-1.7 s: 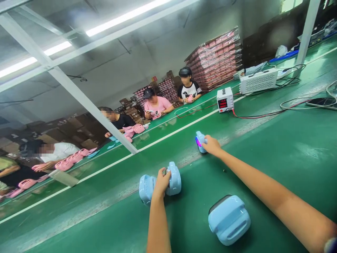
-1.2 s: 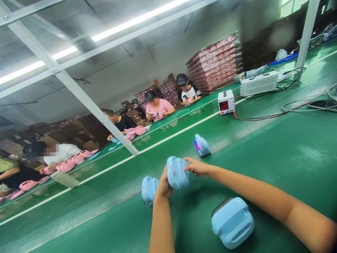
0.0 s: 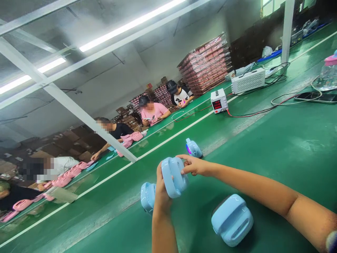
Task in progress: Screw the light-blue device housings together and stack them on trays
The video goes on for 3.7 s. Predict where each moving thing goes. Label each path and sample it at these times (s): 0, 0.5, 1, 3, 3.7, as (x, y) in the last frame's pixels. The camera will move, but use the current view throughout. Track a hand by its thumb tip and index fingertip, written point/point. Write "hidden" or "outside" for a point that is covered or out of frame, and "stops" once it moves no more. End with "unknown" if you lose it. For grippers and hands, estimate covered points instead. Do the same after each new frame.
light-blue device housing: (174, 176) (172, 175) (168, 175) (190, 145) (192, 154)
light-blue device housing: (148, 197) (148, 197) (148, 197) (148, 197) (151, 189)
left hand: (172, 174)/(165, 161) (171, 172)/(160, 162) (164, 171)/(156, 163) (140, 198)/(137, 197) (149, 186)/(150, 181)
right hand: (180, 174)/(176, 159) (179, 167)/(182, 168) (187, 161)/(189, 160) (192, 141)/(197, 142) unknown

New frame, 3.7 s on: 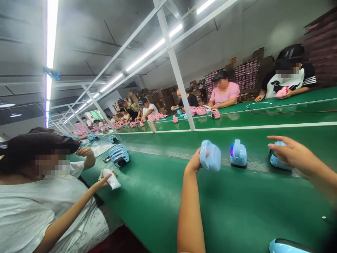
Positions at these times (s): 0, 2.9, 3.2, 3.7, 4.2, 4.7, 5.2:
light-blue device housing: (210, 156) (241, 161) (243, 164) (241, 159) (258, 152) (286, 137) (288, 150)
light-blue device housing: (290, 247) (290, 247) (290, 247) (290, 247) (290, 247) (290, 247) outside
left hand: (211, 153)/(208, 149) (246, 162)/(225, 139) (245, 162)/(227, 139) (243, 161)/(223, 138) (243, 151)/(227, 138) (284, 212)/(287, 198) outside

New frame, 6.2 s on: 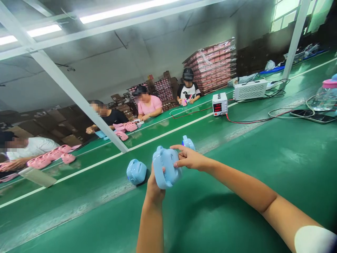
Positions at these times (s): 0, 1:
left hand: (163, 165)/(162, 155) (165, 169)/(145, 157)
right hand: (173, 167)/(169, 150) (169, 162)/(172, 165)

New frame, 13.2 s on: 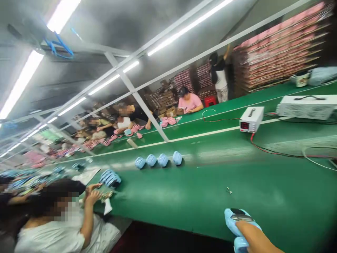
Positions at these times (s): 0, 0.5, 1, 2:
light-blue device housing: hidden (174, 208) (180, 200) (190, 187)
light-blue device housing: hidden (212, 202) (205, 221) (214, 207)

